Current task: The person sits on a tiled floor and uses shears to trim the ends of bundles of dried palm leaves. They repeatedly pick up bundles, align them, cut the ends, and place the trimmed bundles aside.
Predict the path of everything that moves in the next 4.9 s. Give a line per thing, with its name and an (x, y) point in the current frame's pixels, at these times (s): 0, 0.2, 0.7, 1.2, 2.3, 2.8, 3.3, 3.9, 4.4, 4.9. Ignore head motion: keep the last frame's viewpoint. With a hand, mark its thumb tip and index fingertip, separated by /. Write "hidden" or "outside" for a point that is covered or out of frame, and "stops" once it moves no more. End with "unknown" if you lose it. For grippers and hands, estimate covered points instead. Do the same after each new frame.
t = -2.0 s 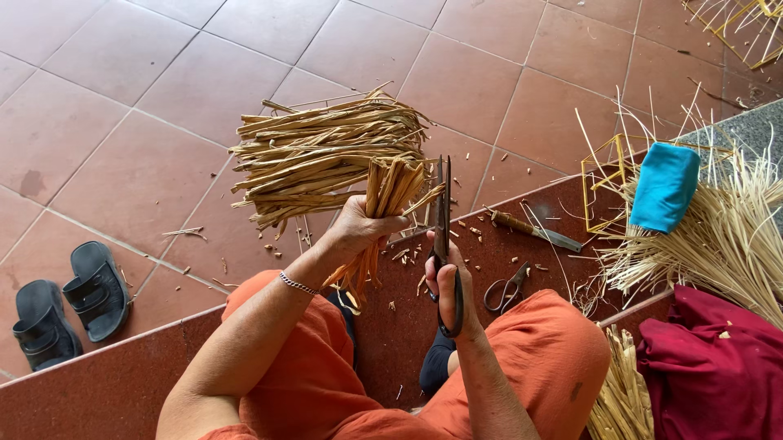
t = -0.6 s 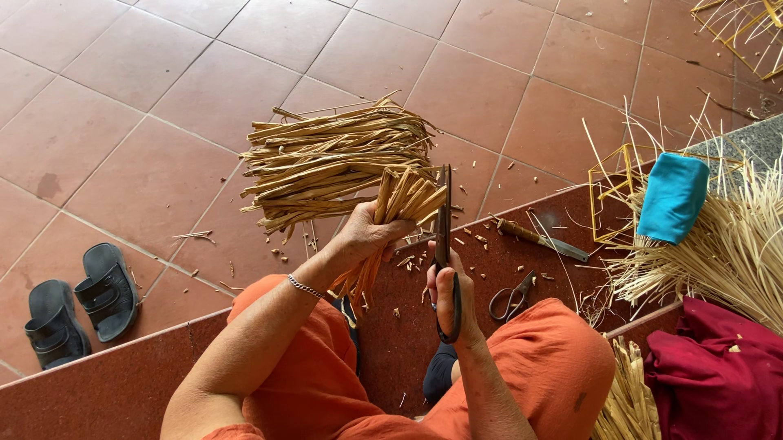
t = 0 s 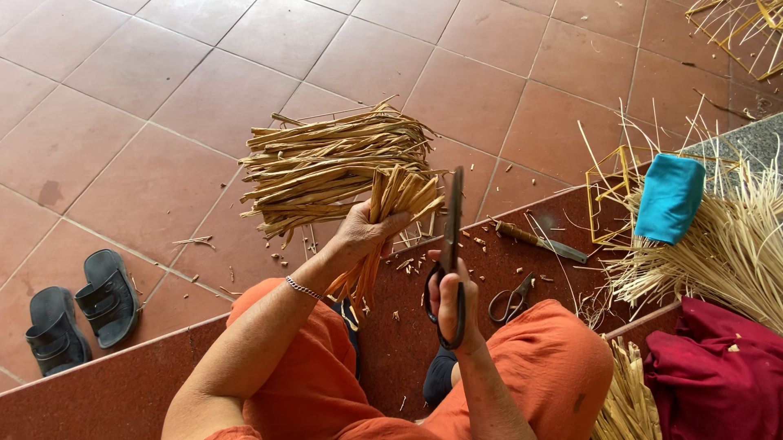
large black-handled shears: (449, 260) (432, 259) (432, 256) (439, 260) (435, 256) (433, 261) (426, 264) (432, 257) (438, 257) (423, 260)
left hand: (406, 214)/(407, 217) (401, 205)/(404, 197) (405, 225)/(401, 225) (406, 230)/(404, 234) (412, 226)/(413, 210) (412, 229)/(412, 219) (399, 207)/(404, 194) (411, 221)/(416, 206) stops
right hand: (453, 275)/(430, 256) (439, 273)/(421, 253) (439, 273)/(425, 246) (446, 273)/(423, 265) (439, 270)/(421, 250) (438, 269)/(417, 264) (437, 277)/(412, 258) (436, 270)/(423, 248) (443, 267)/(421, 258) (432, 274)/(412, 257)

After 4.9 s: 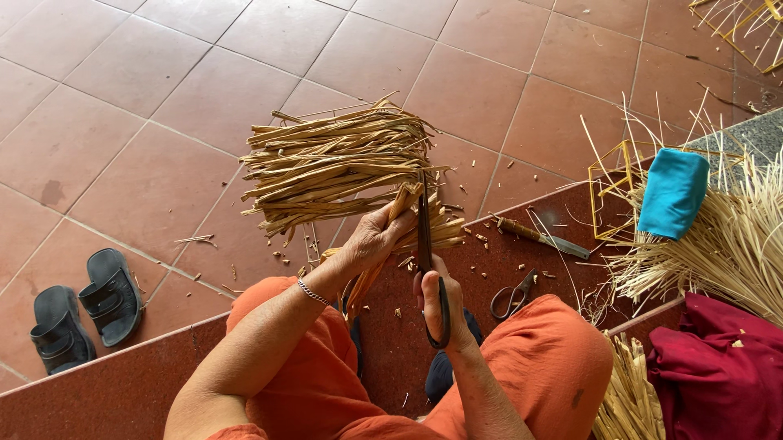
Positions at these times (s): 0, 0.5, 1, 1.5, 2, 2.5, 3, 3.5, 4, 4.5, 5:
large black-handled shears: (426, 259) (432, 259) (462, 253) (487, 250) (482, 247) (436, 247) (439, 252) (470, 245) (468, 241) (456, 243) (465, 251)
bundle of dried palm leaves: (389, 238) (389, 240) (406, 241) (420, 243) (406, 241) (388, 220) (390, 223) (409, 245) (406, 254) (387, 241) (356, 202)
left hand: (409, 215)/(420, 201) (412, 222)/(421, 209) (428, 251)/(426, 211) (436, 273)/(426, 206) (423, 246)/(429, 241) (410, 219)/(409, 214) (412, 220)/(414, 221) (438, 261)/(434, 227) (431, 266)/(426, 254) (421, 241)/(411, 234) (379, 188)/(367, 196)
right hand: (434, 273)/(415, 256) (434, 268)/(423, 272) (428, 269)/(444, 246) (450, 253)/(471, 232) (452, 249)/(465, 231) (436, 258)/(429, 238) (442, 262)/(425, 258) (424, 270)/(450, 232) (445, 255)/(456, 230) (435, 274)/(464, 230) (442, 261)/(448, 246)

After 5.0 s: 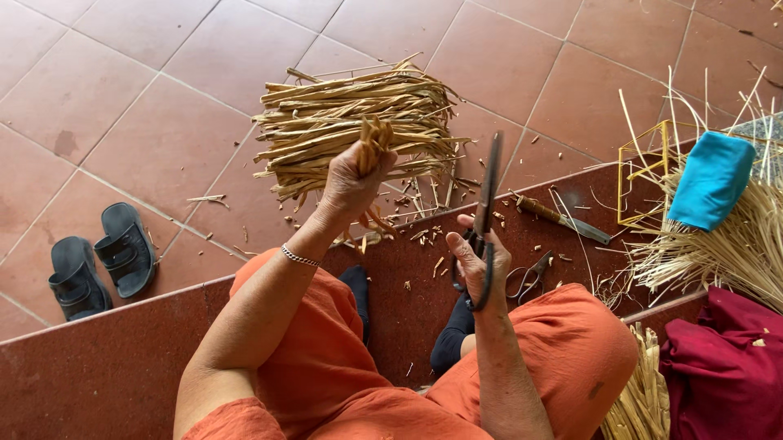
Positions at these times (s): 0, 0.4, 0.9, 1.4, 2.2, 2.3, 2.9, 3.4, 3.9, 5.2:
large black-handled shears: (480, 229) (431, 239) (494, 246) (556, 279) (539, 306) (530, 303) (523, 268) (472, 259) (479, 251) (490, 242)
bundle of dried palm leaves: (371, 171) (339, 182) (417, 290) (421, 309) (436, 301) (426, 300) (409, 239) (375, 190) (390, 179) (406, 184)
left hand: (395, 158)/(382, 166) (366, 156)/(370, 159) (372, 361)/(391, 353) (268, 319)/(293, 333) (350, 363)/(349, 351) (393, 355)/(390, 310) (407, 255)/(416, 239) (373, 200)/(380, 192) (390, 190)/(394, 183) (401, 193)/(409, 191)
right hand: (455, 238)/(463, 222) (435, 250)/(410, 228) (468, 244)/(454, 223) (522, 257)/(539, 246) (486, 282)/(484, 273) (476, 282)/(471, 272) (505, 277)/(505, 247) (466, 274)/(463, 235) (487, 269)/(463, 232) (504, 263)/(470, 223)

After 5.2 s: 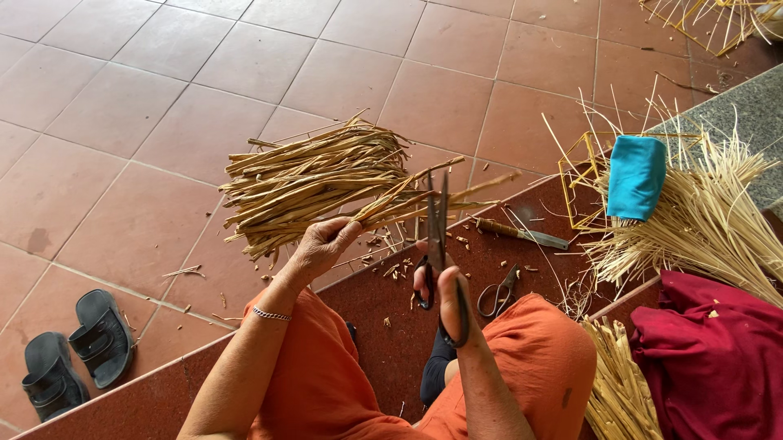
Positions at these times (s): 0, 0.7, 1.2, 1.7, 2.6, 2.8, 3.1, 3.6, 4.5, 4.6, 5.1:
large black-handled shears: (438, 257) (435, 255) (449, 251) (453, 250) (429, 264) (425, 265) (424, 263) (468, 256) (480, 253) (479, 254) (463, 251)
bundle of dried palm leaves: (361, 220) (361, 221) (359, 221) (357, 225) (359, 217) (358, 218) (362, 232) (348, 216) (336, 227) stops
left hand: (357, 229)/(365, 226) (354, 230)/(362, 228) (353, 231)/(361, 231) (354, 235)/(362, 231) (356, 225)/(361, 224) (359, 226)/(363, 222) (369, 237)/(371, 232) (352, 228)/(357, 217) (329, 232)/(343, 236) stops
right hand: (450, 272)/(421, 244) (446, 268)/(424, 243) (460, 266)/(434, 245) (459, 261)/(444, 239) (427, 278)/(422, 260) (418, 281)/(423, 256) (415, 277)/(425, 254) (477, 264)/(444, 253) (504, 261)/(458, 242) (500, 261)/(455, 248) (488, 259)/(446, 240)

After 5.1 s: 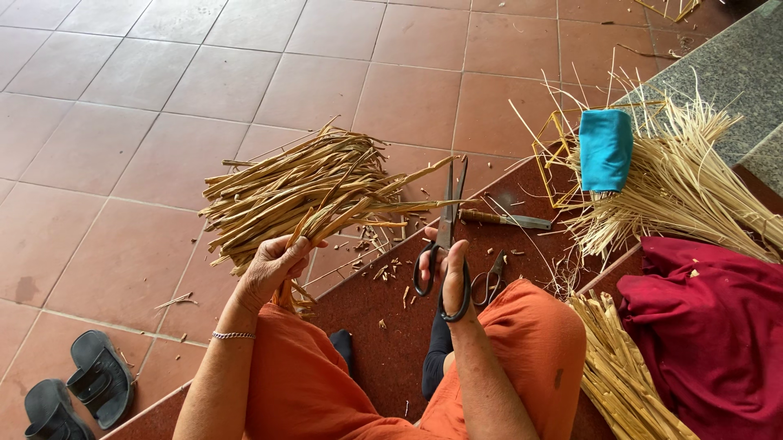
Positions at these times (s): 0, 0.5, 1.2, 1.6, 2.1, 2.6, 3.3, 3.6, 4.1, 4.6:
large black-handled shears: (445, 240) (456, 239) (410, 262) (412, 257) (441, 252) (438, 243) (431, 248) (457, 242) (425, 260) (397, 276)
bundle of dried palm leaves: (312, 232) (317, 246) (299, 223) (305, 235) (303, 226) (331, 234) (344, 249) (333, 239) (278, 208) (233, 213)
left hand: (306, 240)/(323, 245) (315, 248)/(331, 259) (289, 223)/(317, 230) (294, 235)/(321, 249) (295, 231)/(319, 241) (332, 245)/(336, 242) (346, 258)/(347, 246) (337, 247)/(332, 250) (289, 220)/(293, 222) (244, 207)/(264, 215)
right hand: (469, 245)/(428, 232) (471, 248)/(437, 268) (435, 255)/(388, 261) (445, 251)/(389, 252) (458, 256)/(420, 252) (440, 252)/(427, 232) (431, 258)/(424, 252) (458, 248)/(438, 248) (409, 260)/(423, 260) (388, 281)/(398, 254)

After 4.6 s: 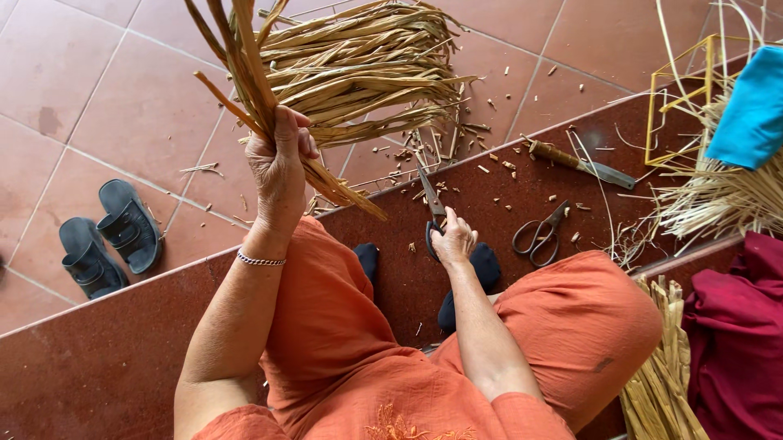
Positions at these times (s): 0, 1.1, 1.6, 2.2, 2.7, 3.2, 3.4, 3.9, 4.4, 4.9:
large black-handled shears: (437, 214) (414, 226) stops
bundle of dried palm leaves: (267, 110) (414, 200) outside outside outside stops
single dried palm leaf strip: hidden hidden (399, 224) (399, 224) (399, 224) (399, 224) (399, 224) (408, 232) (387, 76) (320, 159)
left hand: (281, 114)/(305, 126) (384, 234)/(401, 193) (368, 258)/(381, 225) (383, 231)/(390, 216) (390, 213)/(395, 202) (406, 266)/(430, 229) (420, 260)/(440, 226) (425, 234)/(429, 225) (410, 177)/(409, 171) (329, 225)/(327, 220)
right hand: (426, 218)/(444, 192) (377, 218)/(372, 214) outside outside (647, 436)/(643, 434) (661, 348)/(661, 352) (635, 337)/(661, 333) (563, 382)/(660, 361) (587, 379)/(652, 371) (593, 389)/(658, 379)

